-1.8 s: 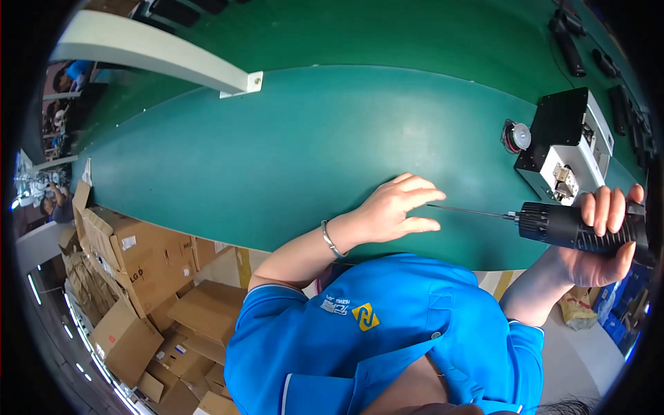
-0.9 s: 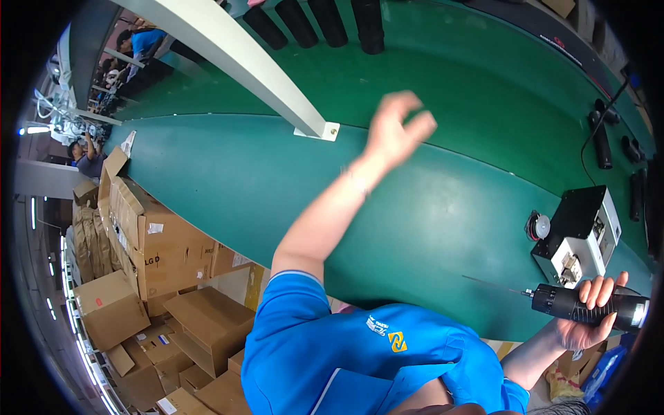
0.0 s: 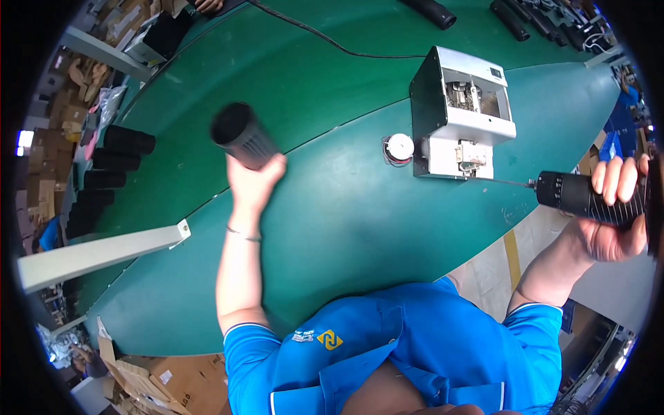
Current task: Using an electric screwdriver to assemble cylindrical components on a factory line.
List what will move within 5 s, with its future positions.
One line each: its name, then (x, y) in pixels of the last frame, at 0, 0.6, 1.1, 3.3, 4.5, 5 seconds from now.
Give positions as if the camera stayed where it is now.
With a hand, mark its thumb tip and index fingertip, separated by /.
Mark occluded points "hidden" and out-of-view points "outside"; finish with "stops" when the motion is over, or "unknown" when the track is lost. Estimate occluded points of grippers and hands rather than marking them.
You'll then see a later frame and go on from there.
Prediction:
black electric screwdriver: (591, 197) (568, 241) (539, 280) (559, 341) hidden (580, 191)
black cylindrical housing: (244, 136) (393, 267) (386, 262) (411, 263) (396, 224) (401, 242)
left hand: (276, 161)/(254, 145) (381, 252)/(365, 224) (369, 250)/(357, 228) (397, 251)/(385, 224) (381, 237)/(365, 203) (395, 243)/(367, 208)

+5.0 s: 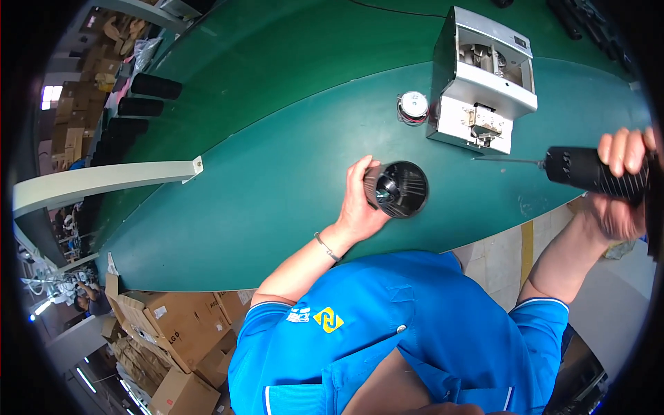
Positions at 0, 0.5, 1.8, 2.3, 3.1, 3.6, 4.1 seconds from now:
black electric screwdriver: (600, 173) hidden (615, 192) (598, 230) (542, 306) (531, 299) (609, 256)
black cylindrical housing: (395, 189) (412, 219) (400, 173) (410, 205) hidden hidden (282, 94)
left hand: (400, 203)/(374, 158) (404, 208)/(396, 176) (395, 194)/(378, 151) (406, 205)/(391, 168) unknown

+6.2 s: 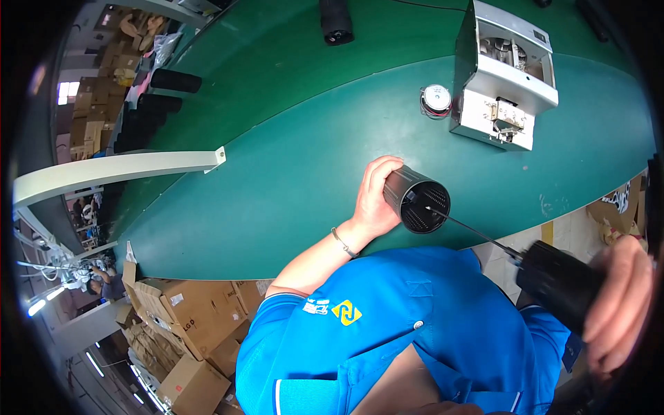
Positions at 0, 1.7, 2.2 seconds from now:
black electric screwdriver: (581, 294) (620, 157) hidden
black cylindrical housing: (416, 198) (413, 182) (443, 205)
left hand: (412, 196)/(402, 164) (417, 192)/(397, 147) (429, 202)/(419, 168)

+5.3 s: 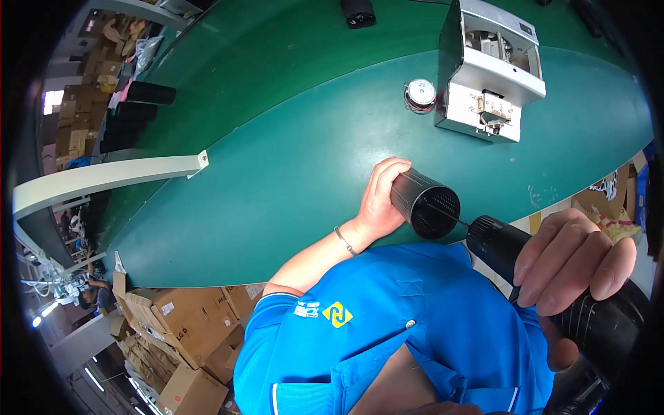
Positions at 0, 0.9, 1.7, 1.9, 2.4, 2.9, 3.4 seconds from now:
black electric screwdriver: (560, 282) hidden hidden (586, 291) (570, 272) (578, 285) (536, 172)
black cylindrical housing: (425, 202) (407, 149) (433, 198) (429, 199) (430, 200) (412, 194) (315, 19)
left hand: (416, 195)/(409, 166) (405, 177)/(387, 132) (421, 196)/(410, 159) (419, 199)/(413, 159) (420, 199)/(415, 164) (404, 191)/(398, 160) (310, 27)/(284, 29)

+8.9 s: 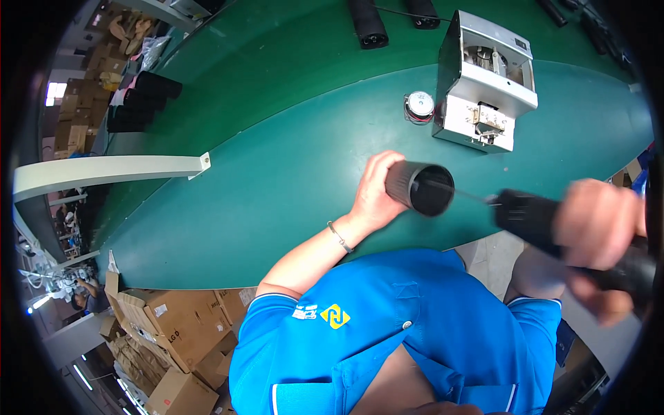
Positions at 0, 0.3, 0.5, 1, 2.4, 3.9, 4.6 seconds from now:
black electric screwdriver: (571, 237) (612, 166) (600, 143) (620, 292) hidden (577, 264) (552, 258)
black cylindrical housing: (419, 187) (399, 164) (392, 171) (423, 200) (416, 169) (420, 198) (420, 202)
left hand: (406, 188)/(399, 154) (393, 188)/(380, 144) (396, 191)/(384, 146) (417, 200)/(409, 163) (409, 190)/(400, 146) (412, 200)/(407, 164) (412, 200)/(407, 167)

